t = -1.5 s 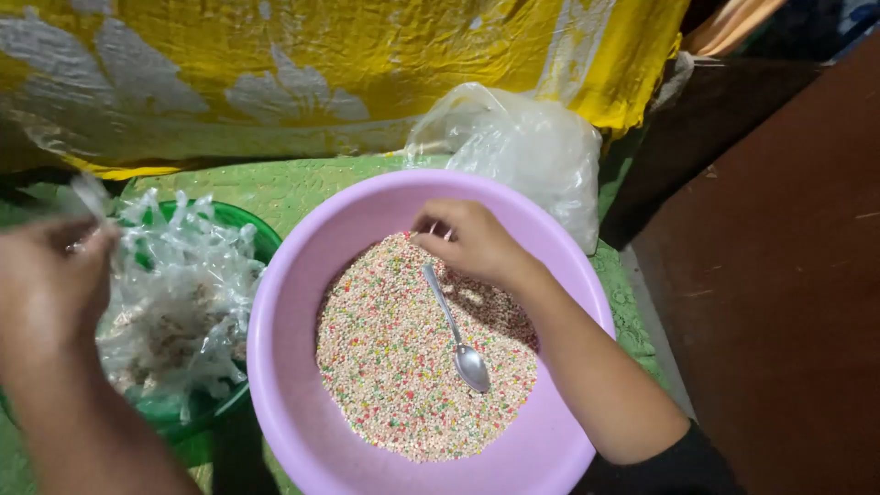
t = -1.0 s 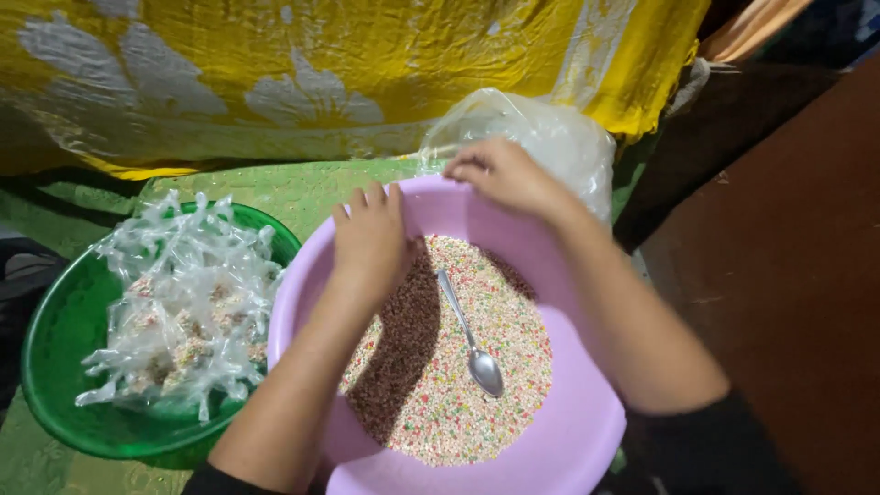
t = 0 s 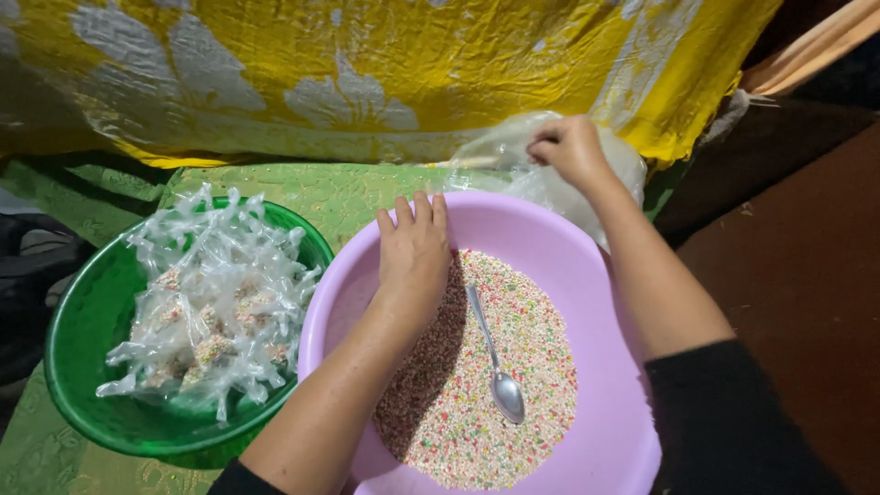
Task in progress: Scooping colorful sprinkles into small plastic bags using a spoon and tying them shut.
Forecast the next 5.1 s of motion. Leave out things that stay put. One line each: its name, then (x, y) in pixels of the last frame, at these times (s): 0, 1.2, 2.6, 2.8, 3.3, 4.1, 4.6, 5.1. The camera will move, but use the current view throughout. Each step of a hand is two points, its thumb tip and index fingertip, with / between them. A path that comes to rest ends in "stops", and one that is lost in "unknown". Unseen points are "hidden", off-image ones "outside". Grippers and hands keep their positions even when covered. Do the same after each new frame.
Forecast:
metal spoon: (496, 367) (496, 367) (523, 297) (588, 209) (585, 149) (505, 362) (501, 384) (501, 384)
small clear plastic bag: (525, 162) (481, 281) (468, 242) (472, 243) (475, 241) (466, 254) (472, 262) (483, 271)
left hand: (434, 239)/(435, 198) (467, 190)/(469, 190) (490, 225)/(488, 185) (500, 226)/(497, 186) (493, 222)/(494, 181) (484, 230)/(485, 180) (483, 235)/(484, 186) (503, 277)/(498, 229)
right hand: (532, 154)/(528, 147) (490, 375)/(487, 380) (532, 254)/(530, 266) (617, 167)/(617, 165) (613, 99)/(614, 87) (506, 302)/(499, 304) (504, 201)/(503, 194) (511, 215)/(509, 213)

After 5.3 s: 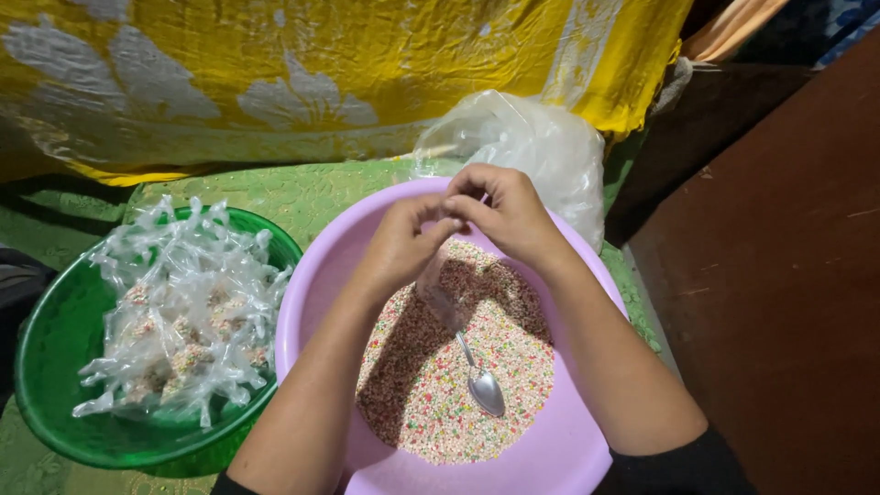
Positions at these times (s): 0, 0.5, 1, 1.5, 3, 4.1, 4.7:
small clear plastic bag: (436, 258) (474, 212) (489, 211) (444, 244) (449, 236) (471, 191) (450, 206)
left hand: (461, 230)/(466, 219) (468, 243)/(474, 263) (449, 277)/(449, 282) (456, 259)/(446, 231) (457, 212)/(474, 213) (459, 207)/(467, 231) (449, 202)/(456, 227)
right hand: (449, 201)/(448, 201) (509, 151)/(511, 159) (531, 144)/(535, 158) (440, 212)/(443, 209) (473, 161)/(469, 143) (494, 148)/(469, 168) (452, 172)/(425, 181)

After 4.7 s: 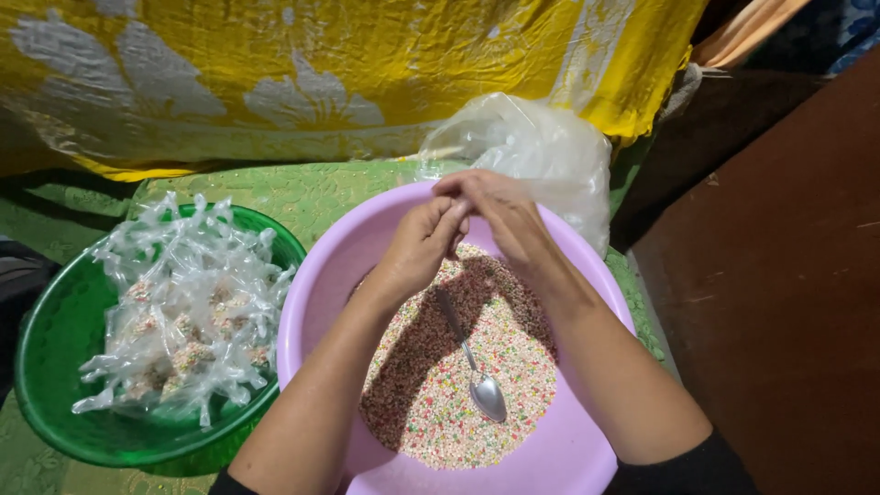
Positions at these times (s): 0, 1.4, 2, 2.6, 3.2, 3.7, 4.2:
small clear plastic bag: (461, 209) (455, 209) (484, 207) (437, 212) (457, 234) (460, 231) (458, 224)
left hand: (459, 204)/(465, 230) (456, 231)/(466, 236) (459, 227)/(455, 234) (412, 169)/(418, 163) (460, 218)/(455, 209) (469, 237)/(463, 231) (461, 222)/(465, 218)
right hand: (464, 174)/(436, 183) (437, 203)/(434, 222) (536, 143)/(524, 187) (443, 226)/(458, 250) (459, 240)/(471, 232) (467, 197)/(479, 184) (472, 194)/(481, 186)

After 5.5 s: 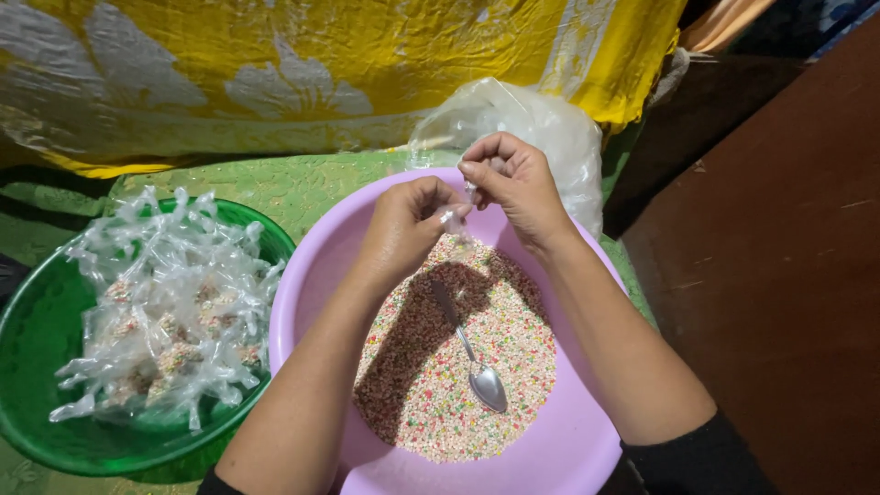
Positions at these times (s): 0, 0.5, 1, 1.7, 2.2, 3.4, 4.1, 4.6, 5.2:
small clear plastic bag: (458, 210) (463, 202) (466, 194) (417, 189) (403, 184) (421, 191) (398, 167) hidden hidden
left hand: (469, 217)/(464, 211) (465, 213)/(466, 208) (465, 212)/(466, 205) (423, 168)/(423, 168) (406, 160)/(407, 164) (427, 182)/(422, 185) (401, 170)/(410, 183) (171, 285)/(112, 258) (378, 269)/(349, 213)
right hand: (462, 164)/(469, 157) (477, 145)/(483, 140) (480, 144)/(484, 136) (424, 202)/(423, 197) (422, 236)/(423, 249) (431, 209)/(432, 202) (486, 155)/(488, 147) (559, 129)/(562, 124) (460, 116)/(450, 111)

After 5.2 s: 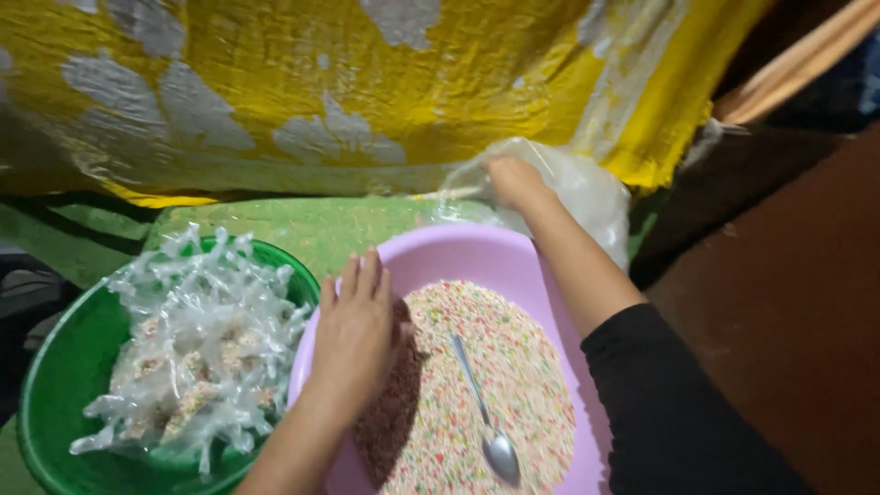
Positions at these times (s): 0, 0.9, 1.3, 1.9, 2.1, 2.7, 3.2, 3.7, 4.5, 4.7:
metal spoon: (485, 418) (485, 418) (485, 418) (485, 418) (485, 418) (485, 418) (490, 411) (491, 351) (548, 270) (557, 262)
small clear plastic bag: hidden (484, 258) (448, 223) (532, 241) (527, 236) (486, 304) (438, 302) (438, 304) (424, 344) (424, 348)
left hand: (406, 331)/(384, 275) (473, 200)/(483, 220) (469, 222)/(440, 229) (524, 249)/(520, 241) (506, 237)/(513, 248) (526, 254)/(521, 245) (454, 224)/(451, 223) (455, 226)/(436, 220) (452, 318)/(457, 300) (462, 323)/(463, 303)
right hand: (495, 181)/(485, 176) (504, 243)/(502, 236) (507, 234)/(522, 235) (540, 206)/(549, 236) (577, 194)/(545, 224) (525, 221)/(527, 226) (467, 352)/(479, 336) (489, 276)/(486, 287) (614, 197)/(597, 202) (635, 191)/(618, 197)

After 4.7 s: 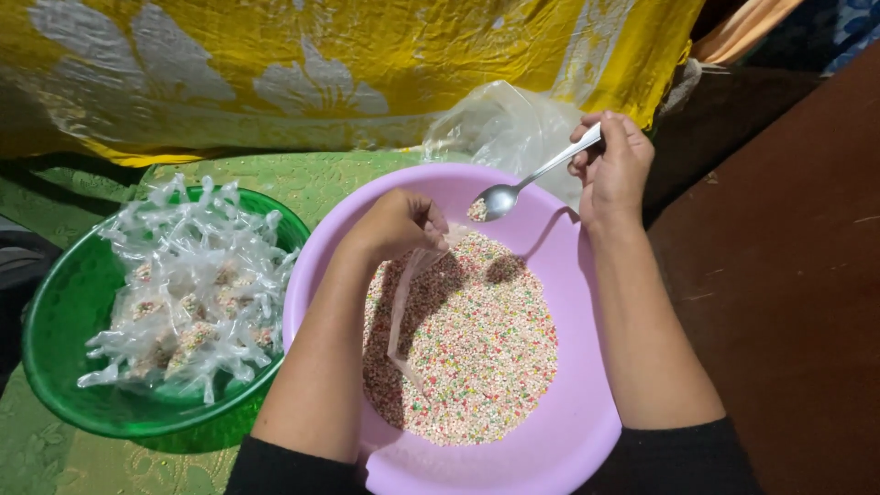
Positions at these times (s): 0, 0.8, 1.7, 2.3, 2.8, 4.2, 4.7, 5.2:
metal spoon: (529, 179) (511, 176) (479, 231) (514, 146) (471, 348) stops
small clear plastic bag: (407, 279) (415, 285) (399, 281) (410, 280) (423, 270) (459, 240) (505, 181) (504, 149)
left hand: (442, 254)/(443, 236) (452, 254)/(451, 235) (429, 234)/(423, 215) (440, 238)/(437, 226) (446, 222)/(446, 206) (472, 212)/(477, 219) (488, 188)/(490, 216) (480, 184)/(483, 209)
right hand: (607, 112)/(591, 119) (587, 106)/(569, 115) (519, 159)/(508, 166) (630, 90)/(604, 99) (468, 201)/(464, 178) (557, 125)/(503, 116) (534, 128)/(518, 164) (512, 130)/(470, 152)

